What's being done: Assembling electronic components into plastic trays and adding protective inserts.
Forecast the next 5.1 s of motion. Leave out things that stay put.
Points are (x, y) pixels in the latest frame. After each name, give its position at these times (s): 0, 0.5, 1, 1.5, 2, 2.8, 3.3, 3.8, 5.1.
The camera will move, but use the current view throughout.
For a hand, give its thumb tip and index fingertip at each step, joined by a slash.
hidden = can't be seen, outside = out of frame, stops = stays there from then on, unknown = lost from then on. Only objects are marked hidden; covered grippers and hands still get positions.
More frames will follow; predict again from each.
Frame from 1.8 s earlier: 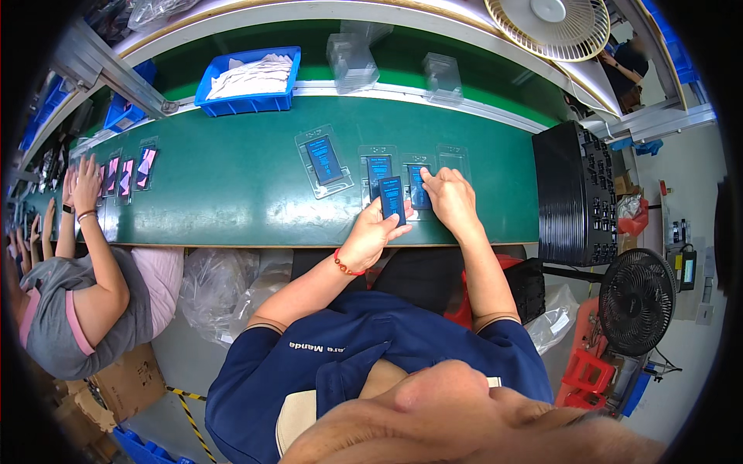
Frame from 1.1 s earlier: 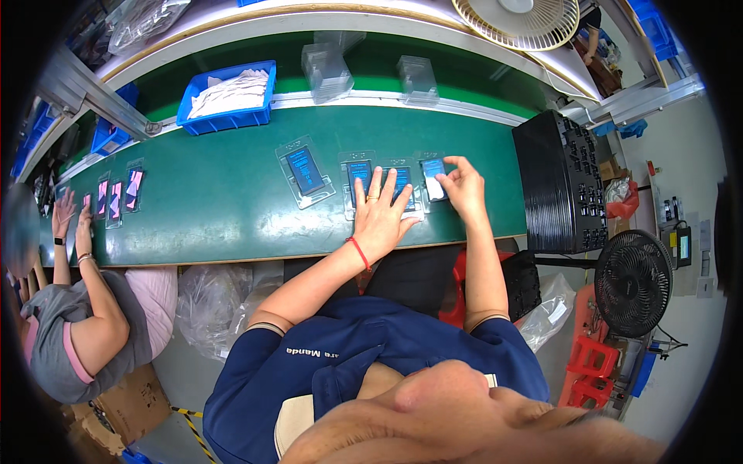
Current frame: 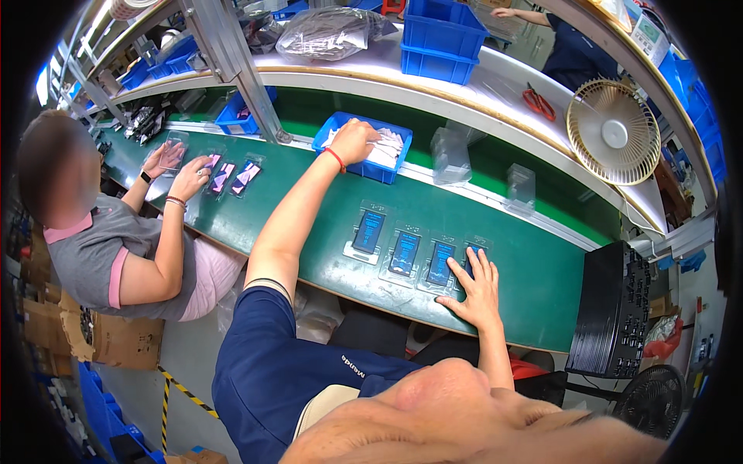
blue-labeled battery: (369, 231) (369, 231) (369, 231) (369, 231) (369, 231) (369, 231) (369, 231) (369, 231) (237, 186)
blue-labeled battery: (404, 253) (404, 253) (404, 253) (404, 253) (404, 253) (404, 253) (404, 253) (404, 253) (252, 191)
blue-labeled battery: (441, 263) (441, 263) (441, 263) (441, 263) (441, 263) (441, 263) (441, 263) (441, 263) (287, 196)
blue-labeled battery: (474, 261) (474, 261) (474, 261) (474, 261) (474, 261) (474, 261) (474, 261) hidden (310, 195)
clear plastic tray: (368, 233) (368, 233) (368, 233) (368, 233) (368, 233) (368, 233) (368, 233) (368, 233) (235, 188)
clear plastic tray: (403, 255) (403, 255) (403, 255) (403, 255) (403, 255) (403, 255) (403, 255) (403, 255) (251, 192)
clear plastic tray: (440, 266) (440, 266) (440, 266) (440, 266) (440, 266) (440, 266) (440, 266) (440, 266) (286, 198)
clear plastic tray: (474, 262) (474, 262) (474, 262) (474, 262) (474, 262) (474, 262) (474, 262) hidden (311, 195)
white triangular insert: hidden (358, 119) (397, 231) (370, 242) (368, 240) (368, 240) (368, 240) (368, 240) hidden
white triangular insert: hidden hidden (405, 228) (399, 254) (402, 250) (402, 250) (402, 250) (402, 250) (253, 194)
white triangular insert: hidden hidden hidden hidden hidden (431, 226) (429, 221) (452, 221) hidden
white triangular insert: hidden hidden hidden hidden hidden hidden hidden (412, 203) (283, 201)
left hand: (371, 144)/(377, 139) (354, 123)/(354, 122) (390, 225)/(391, 222) (366, 223)/(363, 207) (367, 140)/(367, 135) (422, 213)/(422, 210) (374, 144)/(370, 137) (406, 199)/(404, 193) (263, 202)/(257, 182)
right hand: (439, 301)/(451, 262) (440, 301)/(453, 261) (410, 223)/(413, 213) (404, 249)/(406, 237) (413, 246)/(415, 244) (436, 229)/(435, 223) (419, 231)/(434, 214) (450, 218)/(452, 218) (291, 235)/(297, 191)

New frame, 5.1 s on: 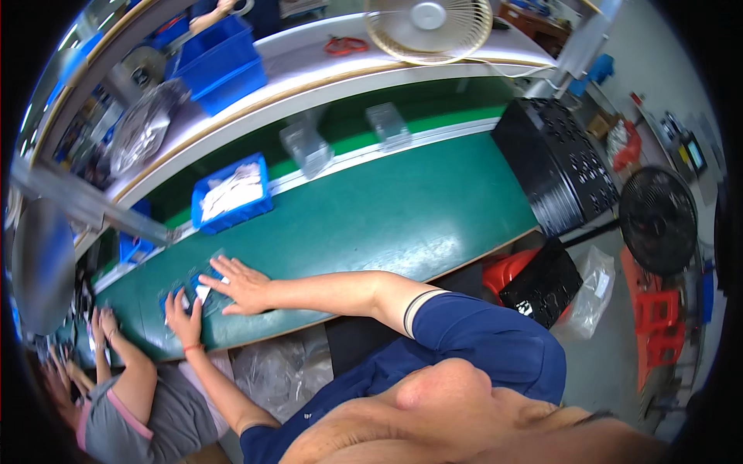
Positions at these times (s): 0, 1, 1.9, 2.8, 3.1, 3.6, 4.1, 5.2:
blue-labeled battery: (201, 287) hidden hidden (139, 313) (139, 313) (139, 313) (139, 313) hidden
blue-labeled battery: (218, 270) hidden hidden (150, 296) stops
clear plastic tray: (201, 289) hidden hidden (139, 315) (139, 315) (139, 315) (139, 315) hidden
clear plastic tray: (218, 270) hidden hidden (151, 298) stops
white triangular insert: (202, 292) hidden hidden (139, 318) (139, 318) (139, 318) hidden hidden
black compartment tray: (571, 153) (566, 122) (543, 287) (550, 276) stops
clear plastic tray: hidden hidden hidden hidden hidden (365, 208) (377, 226) (367, 232)
clear plastic tray: hidden hidden hidden hidden hidden hidden (437, 198) (416, 212)
left hand: (197, 301)/(181, 290) (343, 241)/(342, 223) (336, 240)/(336, 223) (389, 230)/(388, 221) (383, 228)/(382, 224) (359, 209)/(359, 212) (370, 222)/(369, 228) (349, 227)/(334, 218)
right hand: (230, 312)/(207, 276) (574, 166)/(581, 151) (520, 269)/(530, 269) (376, 142)/(401, 110) (376, 135)/(400, 103) (370, 231)/(375, 193) (400, 224)/(416, 190) (375, 144)/(394, 125)

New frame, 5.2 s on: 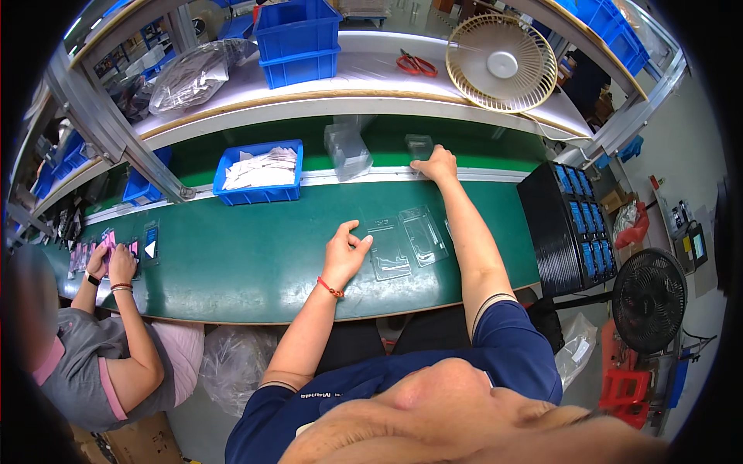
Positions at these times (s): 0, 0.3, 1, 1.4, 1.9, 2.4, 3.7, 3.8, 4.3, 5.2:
clear plastic tray: hidden (425, 143) (470, 232) (463, 231) (454, 229) stops
clear plastic tray: hidden hidden (421, 154) (418, 152) (426, 149) (459, 157) (481, 232) stops
left hand: (370, 239)/(357, 226) (369, 241)/(359, 228) (392, 261)/(383, 236) (376, 250)/(367, 233) (370, 245)/(365, 237) (375, 253)/(368, 242) (381, 282)/(378, 265) (369, 282)/(366, 270) (362, 286)/(361, 278) (362, 289)/(361, 284)
right hand: (413, 167)/(434, 154) (423, 159)/(435, 148) (454, 250)/(475, 227) (409, 167)/(435, 156) (425, 161)/(437, 156) (470, 181)/(467, 163) (602, 235)/(611, 243) (599, 232)/(611, 240) (583, 234)/(598, 246) (575, 203)/(593, 210)

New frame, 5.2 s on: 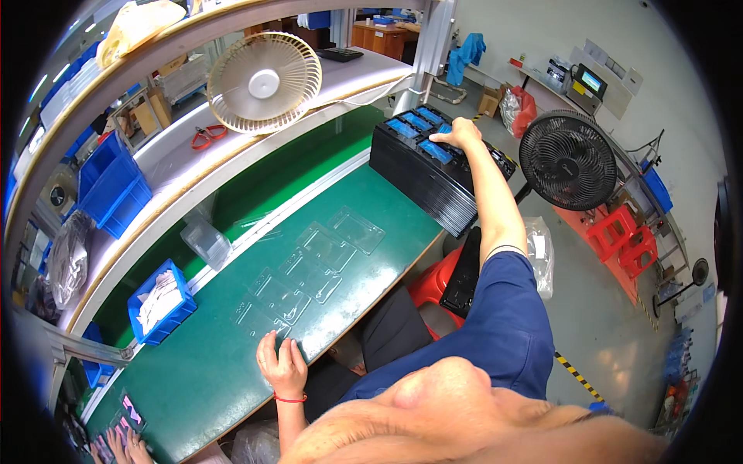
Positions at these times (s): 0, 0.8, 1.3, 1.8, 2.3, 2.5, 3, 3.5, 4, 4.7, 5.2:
blue-labeled battery: hidden hidden (384, 165) (288, 324) (271, 322) (271, 323) (268, 324) stops
blue-labeled battery: hidden hidden hidden (266, 340) (244, 351) (245, 349) (280, 287) (278, 300) (271, 297) stops
blue-labeled battery: hidden hidden hidden hidden (234, 359) (235, 357) (257, 331) (261, 324) (313, 274) (304, 279) (295, 275)
blue-labeled battery: hidden hidden hidden hidden (241, 356) (241, 356) (262, 331) (266, 326) (292, 309) (291, 310) (311, 290)
blue-labeled battery: hidden hidden hidden hidden hidden hidden hidden (263, 333) (282, 314) (280, 316) (294, 302)
left hand: (291, 344)/(287, 341) (276, 329)/(245, 318) (304, 333)/(296, 319) (292, 339)/(283, 321) (253, 353)/(248, 340) (255, 351)/(249, 339) (275, 327)/(266, 316) (281, 323)/(269, 314) (297, 309)/(289, 298) (297, 313)/(288, 300) (312, 302)/(299, 289)
right hand: (434, 139)/(458, 130) (414, 148)/(439, 136) (366, 175)/(381, 174) (283, 319)/(276, 313) (270, 319)/(260, 309) (270, 320)/(261, 310) (287, 285)/(273, 267) (288, 296)/(278, 279) (319, 266)/(313, 252) (314, 264)/(288, 263) (311, 288)/(309, 282)

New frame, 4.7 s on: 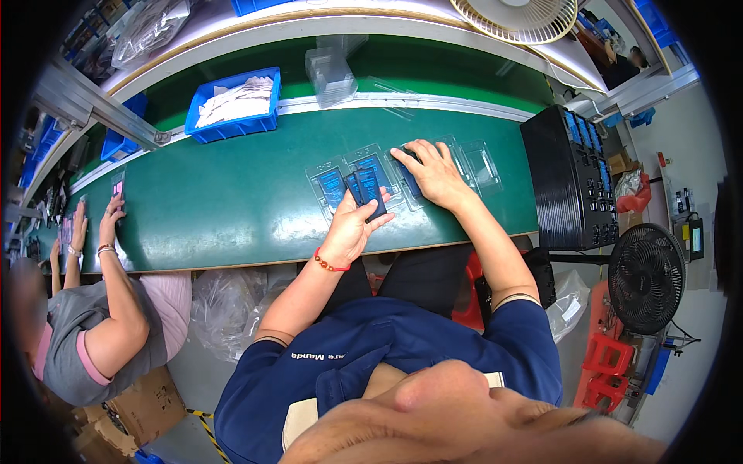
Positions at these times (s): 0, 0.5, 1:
blue-labeled battery: (370, 193) (403, 190) (447, 170)
blue-labeled battery: (355, 191) (379, 188) (387, 186)
left hand: (375, 200)/(373, 181) (397, 201)/(392, 181) (399, 196)/(400, 181)
right hand: (418, 168)/(397, 149) (406, 187)/(407, 181) (446, 170)/(451, 161)

